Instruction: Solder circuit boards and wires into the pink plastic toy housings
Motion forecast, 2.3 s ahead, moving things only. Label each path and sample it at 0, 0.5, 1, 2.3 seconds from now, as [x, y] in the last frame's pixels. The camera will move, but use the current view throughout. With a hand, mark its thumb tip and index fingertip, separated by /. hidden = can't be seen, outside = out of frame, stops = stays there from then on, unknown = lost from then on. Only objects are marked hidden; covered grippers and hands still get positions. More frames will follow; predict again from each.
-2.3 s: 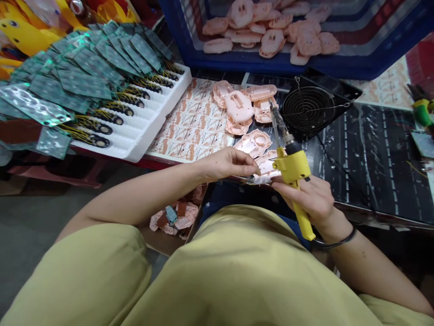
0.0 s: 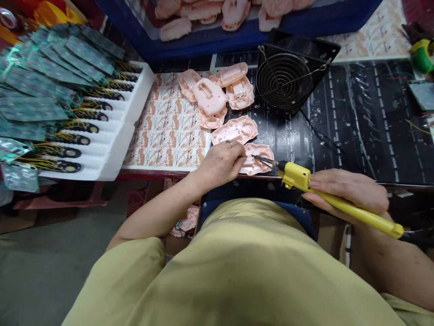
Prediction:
yellow soldering gun: [298, 177] [303, 175] [308, 173] [299, 183]

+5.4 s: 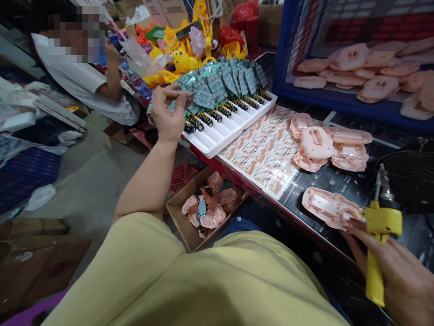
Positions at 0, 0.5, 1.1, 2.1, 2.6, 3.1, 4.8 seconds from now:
yellow soldering gun: [381, 224] [386, 224] [387, 224] outside [413, 288] [416, 290] [426, 306]
pink plastic housing: [332, 209] [337, 208] [338, 207] [342, 217] [344, 218] [343, 217] [347, 218]
large brown-backed circuit board with wires: hidden [267, 122] [295, 121] hidden hidden hidden hidden
small green circuit board: hidden [229, 168] [267, 139] [283, 148] stops
right hand: [352, 235]/[361, 224] [349, 234]/[354, 225] [348, 233]/[352, 226] outside [403, 305]/[433, 322] [413, 313]/outside outside

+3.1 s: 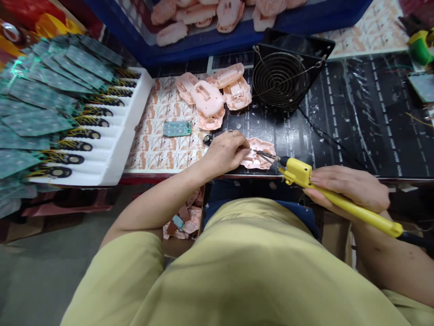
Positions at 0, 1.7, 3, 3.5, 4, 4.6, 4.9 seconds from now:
yellow soldering gun: [300, 174] [307, 180] [314, 171] [319, 149] [319, 149] [316, 145] [316, 146]
pink plastic housing: [207, 97] [207, 97] [207, 97] [207, 97] [208, 94] [189, 68] [235, 109]
left hand: [245, 149]/[245, 151] [250, 154]/[245, 155] [251, 155]/[244, 155] [235, 134]/[234, 128] [206, 93]/[205, 85] [182, 48]/[185, 47] [231, 97]/[232, 98]
right hand: [304, 189]/[312, 191] [312, 195]/[319, 180] [312, 188]/[334, 173] [294, 178]/[299, 165] [296, 173]/[293, 169] [293, 167]/[293, 166] [293, 167]/[292, 166]

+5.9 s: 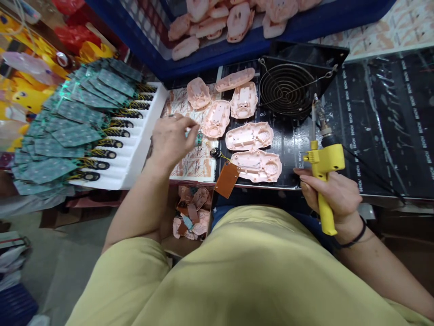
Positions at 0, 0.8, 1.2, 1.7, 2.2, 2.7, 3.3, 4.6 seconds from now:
yellow soldering gun: [325, 161] [321, 162] [319, 162] [317, 162] [318, 161] [334, 159] [297, 157] [302, 149]
left hand: [199, 128]/[197, 129] [199, 127]/[198, 128] [197, 127]/[196, 129] [208, 117]/[199, 122] [251, 140]/[250, 141] [246, 135]/[246, 137] [250, 140]/[243, 142] [247, 140]/[243, 142]
right hand: [301, 180]/[299, 182] [298, 180]/[297, 180] [296, 181]/[296, 180] [297, 180]/[295, 180] [297, 179]/[295, 180] [318, 198]/[333, 162] [303, 170]/[305, 167] [313, 163]/[314, 155]

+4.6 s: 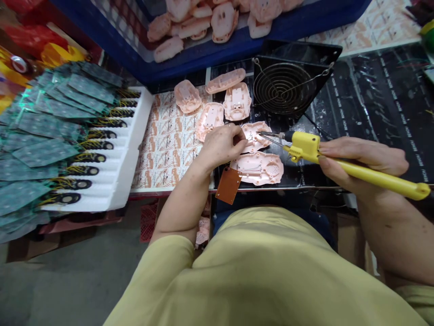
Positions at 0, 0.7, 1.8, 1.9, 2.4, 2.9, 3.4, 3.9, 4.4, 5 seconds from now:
yellow soldering gun: [307, 148] [297, 150] [310, 142] [309, 142] [304, 144] [303, 143] [312, 140] [315, 150] [312, 154] [309, 153]
pink plastic housing: [254, 137] [255, 136] [254, 137] [254, 137] [254, 137] [254, 137] [261, 143] stops
left hand: [245, 142]/[241, 144] [245, 141]/[242, 144] [245, 140]/[242, 142] [243, 137]/[243, 138] [242, 138]/[242, 139] [244, 140]/[243, 140] [248, 138]/[249, 137] [248, 140]/[250, 140] [247, 140]/[250, 137] [248, 141]/[249, 141]
right hand: [317, 161]/[321, 154] [306, 164]/[309, 159] [317, 155]/[336, 131] [317, 155]/[334, 131] [313, 155]/[319, 138] [311, 155]/[324, 131] [330, 160]/[334, 127] [329, 159]/[334, 143] [324, 161]/[330, 148] [319, 164]/[327, 156]

